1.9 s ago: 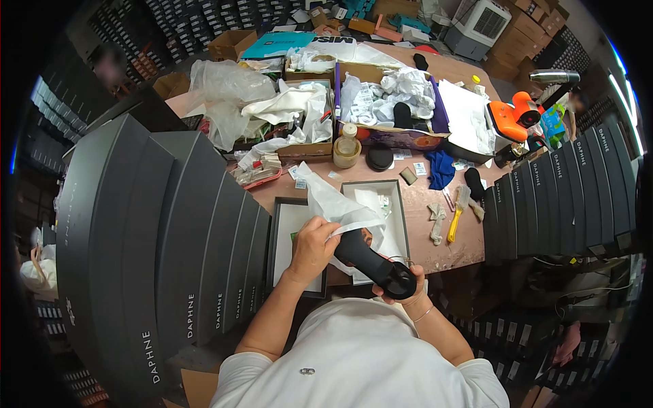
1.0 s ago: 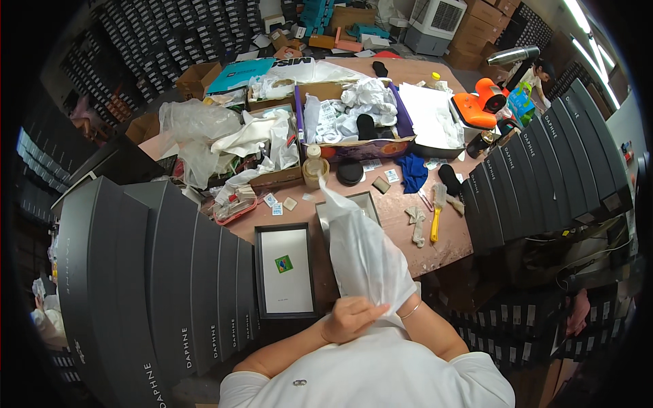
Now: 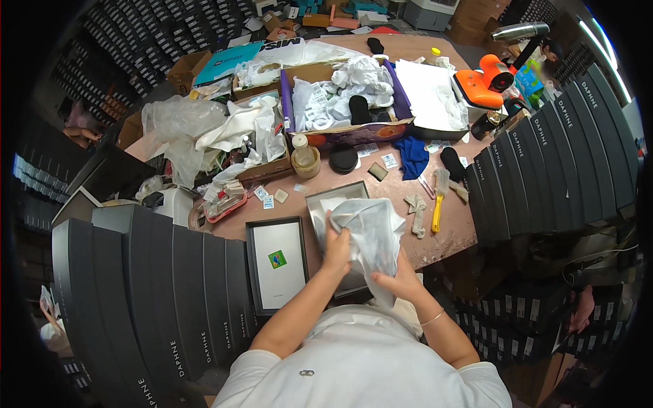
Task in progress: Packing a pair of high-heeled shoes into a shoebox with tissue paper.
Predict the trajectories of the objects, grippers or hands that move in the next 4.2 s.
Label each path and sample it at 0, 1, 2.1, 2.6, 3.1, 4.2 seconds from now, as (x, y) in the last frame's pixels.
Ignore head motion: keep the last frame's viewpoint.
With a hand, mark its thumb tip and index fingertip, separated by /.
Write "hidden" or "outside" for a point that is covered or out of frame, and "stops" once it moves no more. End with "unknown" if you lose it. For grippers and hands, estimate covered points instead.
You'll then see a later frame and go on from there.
gray shoebox base: (337, 219) (337, 219) (335, 260) (371, 268) (631, 181) hidden
gray Daphne shoebox lid: (278, 264) (278, 264) (361, 235) (345, 235) hidden hidden
gray shoebox base: (90, 321) (90, 321) (90, 321) hidden hidden (159, 294)
gray Daphne shoebox lid: (65, 306) (65, 306) (65, 306) hidden hidden (94, 277)
left hand: (351, 229)/(339, 211) (349, 261)/(349, 253) (340, 256)/(322, 240) (323, 254)/(333, 248) unknown
right hand: (372, 278)/(381, 242) (378, 234)/(374, 224) (386, 241)/(389, 231) (372, 260)/(381, 230) unknown

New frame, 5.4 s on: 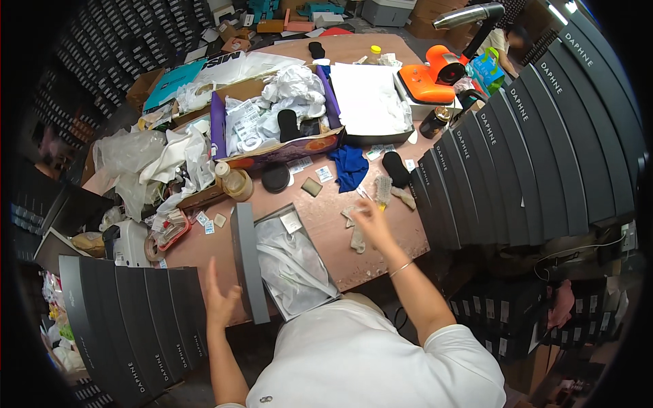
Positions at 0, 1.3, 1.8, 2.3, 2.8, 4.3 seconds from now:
gray Daphne shoebox lid: (250, 262) (233, 262) (230, 265) (221, 255) stops
white tissue shoe bag: (289, 263) (289, 263) (289, 263) (289, 263) (283, 254) (269, 279)
black shoe brush: (396, 169) (358, 168) (353, 174) (317, 167) stops
blue cloth: (349, 167) (349, 167) (334, 164) (341, 159) stops
left hand: (242, 288)/(215, 260) (242, 295)/(219, 273) (233, 296)/(214, 279) (299, 287)/(289, 264) (293, 299)/(291, 286) (229, 293)/(241, 282)
right hand: (351, 218)/(358, 206) (372, 177)/(364, 155) (359, 174)/(352, 161) (306, 234)/(296, 222) (297, 261)/(289, 242) (292, 274)/(282, 246)

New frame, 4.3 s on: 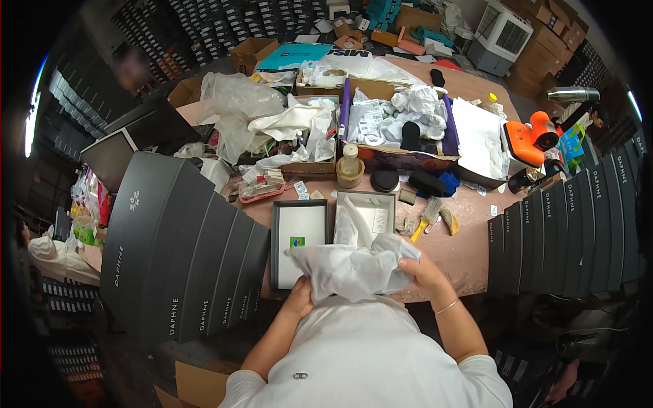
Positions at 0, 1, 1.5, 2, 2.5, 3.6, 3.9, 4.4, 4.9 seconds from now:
leopard-print high-heeled shoe: (357, 268) (331, 260) (342, 276) (340, 268) (343, 261) (353, 271) (360, 260) (355, 254) (352, 248)
white tissue shoe bag: (354, 267) (294, 231) stops
white tissue paper wad: hidden (332, 252) (378, 231) (373, 224) stops
white toe insert: hidden hidden (333, 263) (359, 250) (380, 210) (380, 210) (380, 210) (349, 250) (349, 240)
left hand: (309, 268)/(322, 262) (305, 240)/(338, 241) (314, 262)/(344, 261) (315, 253)/(342, 254) unknown
right hand: (398, 266)/(387, 240) (353, 289)/(348, 275) (379, 246)/(381, 233) (381, 258)/(381, 251) (316, 242)/(325, 248) (344, 268)/(329, 264) (370, 241)/(369, 242) (360, 265)/(365, 261) (355, 264)/(360, 261)

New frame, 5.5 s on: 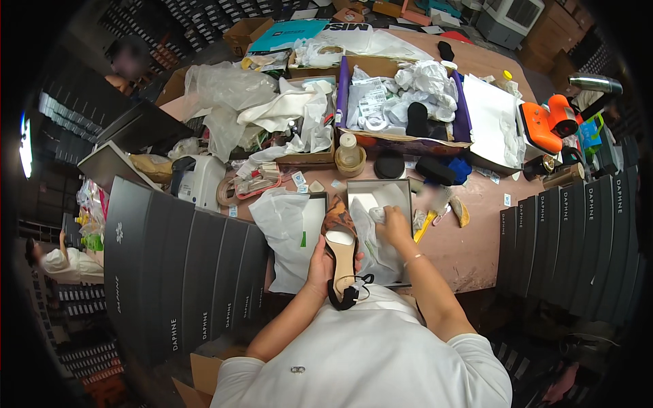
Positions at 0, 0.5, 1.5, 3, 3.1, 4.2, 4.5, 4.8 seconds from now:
leopard-print high-heeled shoe: (342, 252) (352, 266) (319, 242) stops
leopard-print high-heeled shoe: hidden hidden (358, 260) (347, 250) (348, 250) (424, 289) (412, 292) (441, 294)
white tissue shoe bag: (377, 240) (377, 240) (361, 260) (359, 254) (358, 256) (427, 285) (405, 260) (386, 233)
white tissue paper wad: (377, 214) (353, 242) hidden hidden hidden hidden hidden hidden
left hand: (323, 236)/(351, 238) (337, 241)/(363, 251) (331, 230)/(337, 225) (290, 222)/(309, 217) (290, 222)/(309, 217) (386, 267)/(394, 259) (339, 188)/(353, 183) (329, 184)/(335, 179)
right hand: (381, 222)/(386, 209) (351, 242)/(360, 213) (369, 281)/(373, 268) (391, 274)/(392, 264) (389, 276)/(391, 262) (444, 312)/(439, 282) (428, 346)/(424, 295) (438, 330)/(447, 313)

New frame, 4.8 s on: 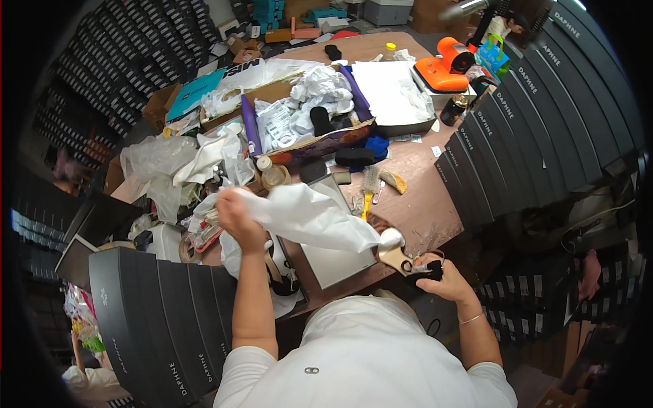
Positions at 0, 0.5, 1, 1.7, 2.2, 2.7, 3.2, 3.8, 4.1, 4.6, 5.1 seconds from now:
leopard-print high-heeled shoe: (400, 255) (312, 249) (299, 258) (306, 257) (307, 270) (305, 273) (304, 273) (304, 275) (305, 275) (310, 269) (313, 267)
white tissue shoe bag: (308, 217) (324, 232) stops
white tissue paper wad: (390, 239) (313, 232) (312, 212) stops
white toe insert: hidden hidden (292, 248) (329, 203) stops
left hand: (252, 200)/(257, 196) (285, 237)/(317, 234) (273, 254)/(299, 248) (275, 256)/(299, 245) (268, 235)/(281, 234) (269, 242)/(282, 238) (268, 243)/(285, 242) (268, 244)/(286, 241) (266, 239)/(283, 237) (283, 253)/(301, 248) (283, 263)/(301, 252)
right hand: (415, 287)/(416, 269) (356, 280)/(348, 263) (316, 237)/(313, 222) (289, 264)/(295, 255) (268, 267)/(287, 270) (280, 288)/(296, 289) (291, 293)/(292, 283) (289, 296)/(295, 287) (277, 288)/(299, 281) (314, 255)/(310, 258) (291, 262)/(299, 268)

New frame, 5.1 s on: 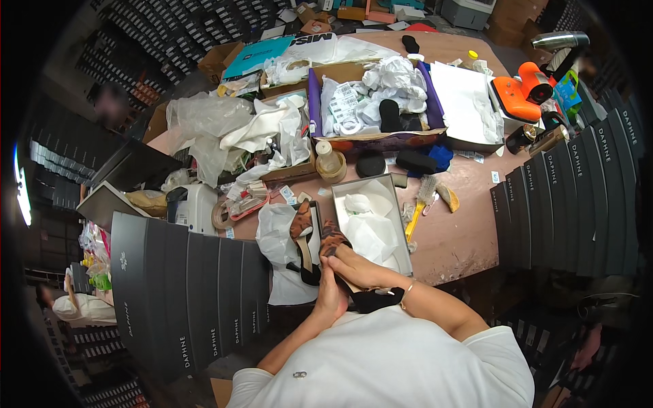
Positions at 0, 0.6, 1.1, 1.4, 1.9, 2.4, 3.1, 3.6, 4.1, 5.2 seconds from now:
leopard-print high-heeled shoe: (349, 267) (328, 262) (342, 273) (336, 264) (349, 251) (351, 253) (348, 254) (353, 266) (352, 251) (359, 236)
white tissue paper wad: (357, 204) (357, 204) (357, 204) (357, 204) (357, 204) (357, 204) (339, 240) (346, 254) (344, 236) (360, 226)
white toe insert: (381, 204) (381, 204) (381, 204) (379, 199) (346, 237) (342, 246) hidden hidden hidden hidden
left hand: (321, 257)/(340, 248) (300, 249)/(333, 246) (317, 266)/(348, 267) (307, 254)/(341, 252) (323, 241)/(346, 235) (345, 251)/(350, 244) (328, 244)/(350, 243) (335, 256)/(358, 259) (332, 241)/(358, 247) (300, 261)/(312, 249)
right hand: (329, 258)/(334, 264) (357, 244)/(358, 226) (327, 243)/(325, 234) (377, 213)/(378, 195) (361, 247)/(360, 236) (347, 234)/(347, 225) (353, 249)/(344, 237) (354, 261)/(349, 251) (347, 243)/(344, 224) (368, 256)/(351, 247)

